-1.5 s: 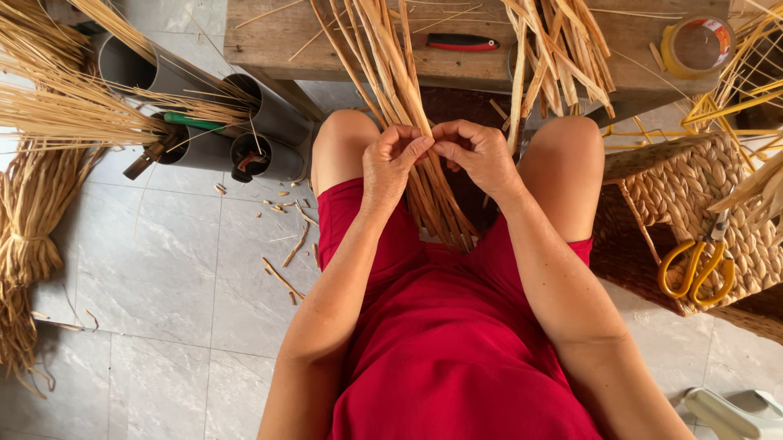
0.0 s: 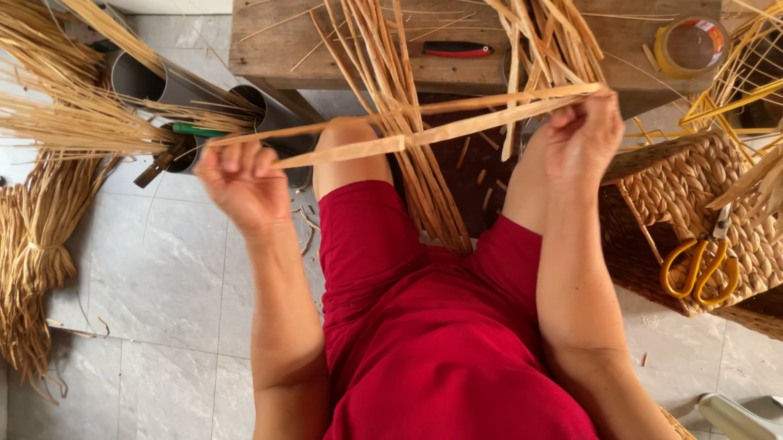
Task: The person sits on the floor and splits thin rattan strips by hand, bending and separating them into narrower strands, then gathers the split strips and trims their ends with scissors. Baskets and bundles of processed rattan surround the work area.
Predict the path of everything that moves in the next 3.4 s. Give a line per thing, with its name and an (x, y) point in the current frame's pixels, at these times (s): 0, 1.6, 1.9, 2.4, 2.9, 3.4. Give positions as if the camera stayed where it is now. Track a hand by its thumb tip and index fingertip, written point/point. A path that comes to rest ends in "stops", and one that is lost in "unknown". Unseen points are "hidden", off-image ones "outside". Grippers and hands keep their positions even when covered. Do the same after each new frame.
left hand: (208, 149)/(218, 157) (361, 159)/(360, 144) (367, 158)/(367, 143) (415, 150)/(412, 139) (425, 148)/(420, 145) (428, 144)/(425, 145)
right hand: (590, 90)/(589, 95) outside (431, 140)/(437, 137) (427, 151)/(432, 143) (433, 150)/(431, 143) (438, 143)/(435, 140)

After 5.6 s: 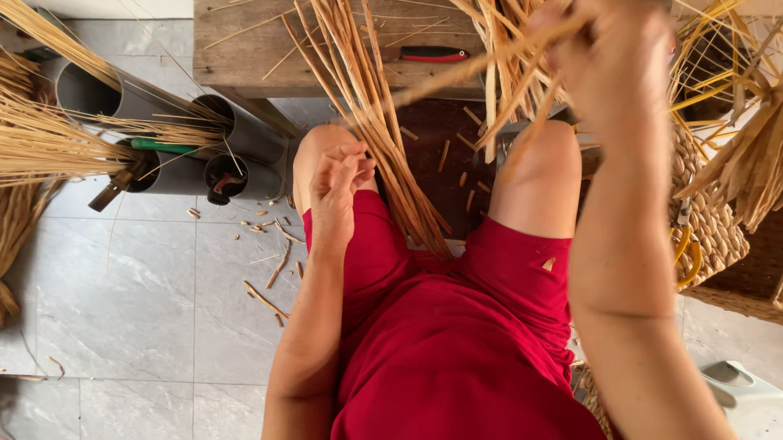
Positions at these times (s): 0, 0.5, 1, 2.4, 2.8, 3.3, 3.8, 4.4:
tan dried fiber strip: hidden hidden (409, 123) (475, 84) (464, 228) (454, 226) (454, 215) (451, 205)
left hand: (351, 158)/(359, 150) (337, 164)/(336, 148) (339, 157)/(340, 144) (455, 218)/(456, 200) (471, 263)/(442, 252) (450, 272)/(429, 271) (449, 254)/(437, 251) (450, 228)/(443, 221)
right hand: (558, 23)/(547, 11) (484, 6)/(480, 9) (418, 125)/(421, 123) (478, 96)/(466, 111) (500, 267)/(508, 223) (468, 258)/(472, 250) (472, 246)/(480, 248) (469, 228)/(482, 217)

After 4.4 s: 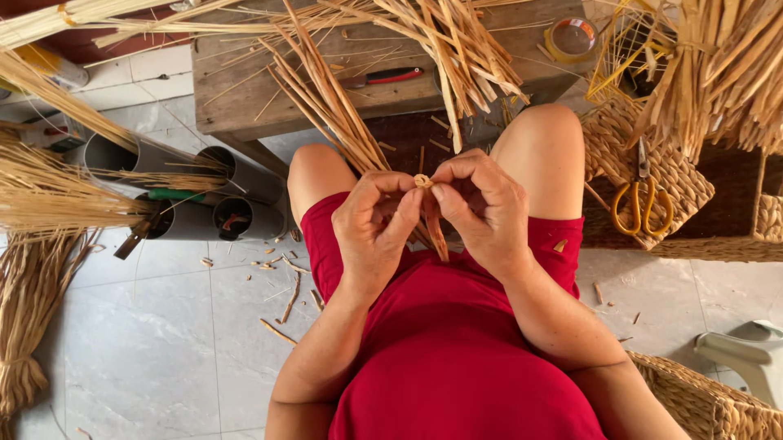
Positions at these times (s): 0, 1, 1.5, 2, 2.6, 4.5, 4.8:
tan dried fiber strip: (423, 183) (434, 170) (455, 171) (410, 112) (349, 20) hidden hidden
left hand: (419, 191)/(412, 186) (370, 187)/(382, 178) (101, 221)/(117, 220) (2, 326)/(45, 289) (357, 128)/(342, 98) unknown
right hand: (435, 188)/(441, 174) (508, 130)/(503, 132) (752, 104)/(737, 107) (737, 67)/(724, 69) outside (459, 53)/(455, 45) (429, 80)/(427, 77)

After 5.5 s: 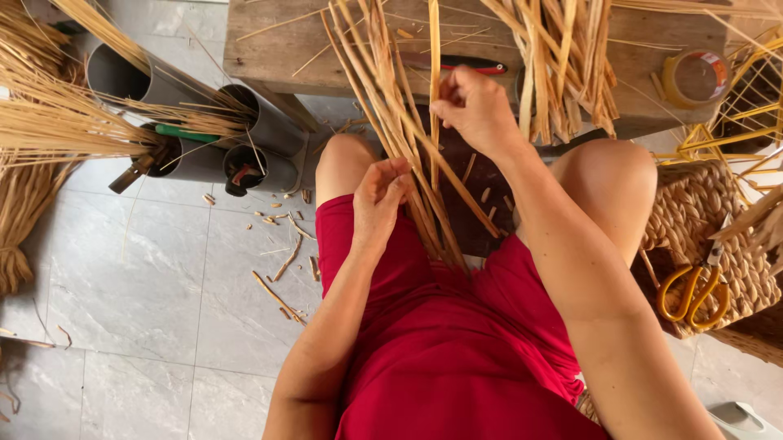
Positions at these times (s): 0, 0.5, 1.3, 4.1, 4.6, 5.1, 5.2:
tan dried fiber strip: (434, 79) (432, 82) (418, 78) hidden hidden hidden hidden
tan dried fiber strip: hidden hidden hidden (385, 120) (401, 106) (389, 86) (397, 86)
left hand: (403, 174)/(404, 161) (437, 105)/(435, 106) (409, 117)/(403, 116) (404, 130)/(395, 136) (402, 115)/(408, 101) (419, 117)/(417, 115) (420, 118)/(417, 116)
right hand: (434, 100)/(443, 99) (445, 111)/(443, 101) (455, 97)/(450, 83) outside (423, 139)/(417, 119) (434, 121)/(429, 107) (434, 117)/(430, 108)

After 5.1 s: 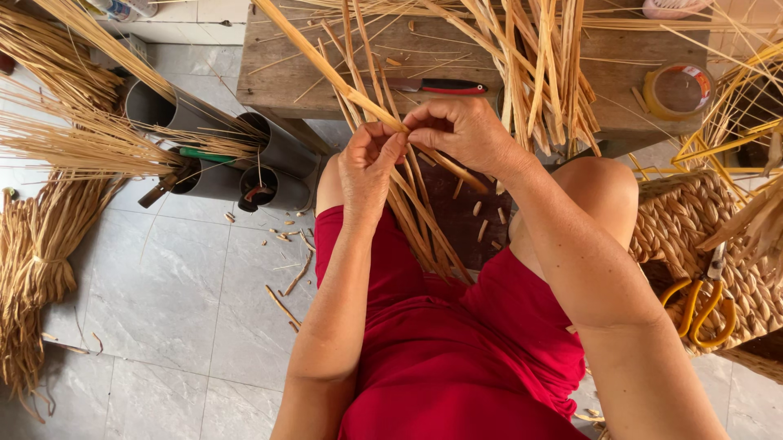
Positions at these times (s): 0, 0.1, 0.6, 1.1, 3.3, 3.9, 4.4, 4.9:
tan dried fiber strip: (369, 106) (378, 106) (398, 112) (426, 96) hidden hidden hidden hidden
tan dried fiber strip: hidden hidden hidden hidden hidden (375, 149) (404, 120) (402, 122)
left hand: (399, 134)/(397, 132) (400, 134)/(398, 133) (423, 144)/(420, 147) (293, 143)/(297, 153) (366, 166)/(363, 160) (388, 152)/(384, 154) (401, 135)/(400, 132) (406, 139)/(402, 135)
right hand: (412, 136)/(408, 125) (413, 133)/(410, 125) (417, 115)/(417, 118) (563, 18)/(553, 23) unknown

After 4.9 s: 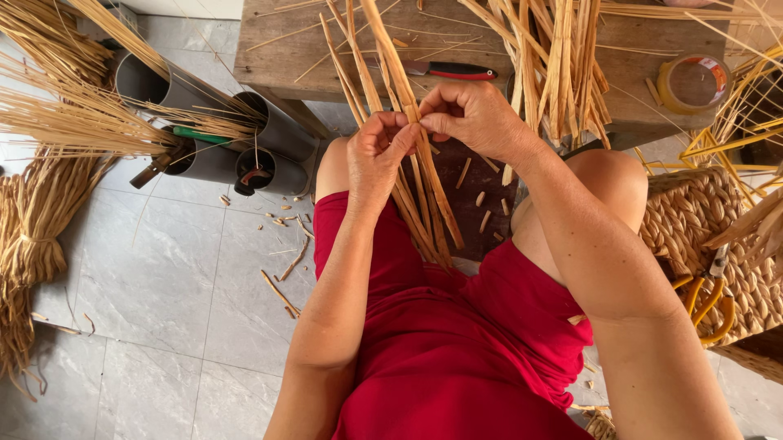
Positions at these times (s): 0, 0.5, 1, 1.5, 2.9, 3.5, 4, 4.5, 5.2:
tan dried fiber strip: (410, 108) (411, 108) (422, 86) (164, 207) hidden hidden hidden hidden hidden
tan dried fiber strip: hidden hidden hidden hidden (372, 140) (383, 98) (407, 98) (411, 103) (400, 86)
left hand: (413, 126)/(409, 122) (415, 124)/(413, 126) (326, 111)/(338, 130) (87, 197)/(109, 209) (379, 148)/(369, 143) (381, 102)/(383, 84) (414, 115)/(410, 112) (411, 115)/(409, 119) (215, 149)/(222, 145)
right hand: (424, 121)/(424, 117) (427, 120)/(426, 117) (497, 40)/(491, 42) outside (541, 6)/outside (415, 135)/(407, 118) (421, 124)/(422, 116) (424, 117)/(429, 117) outside

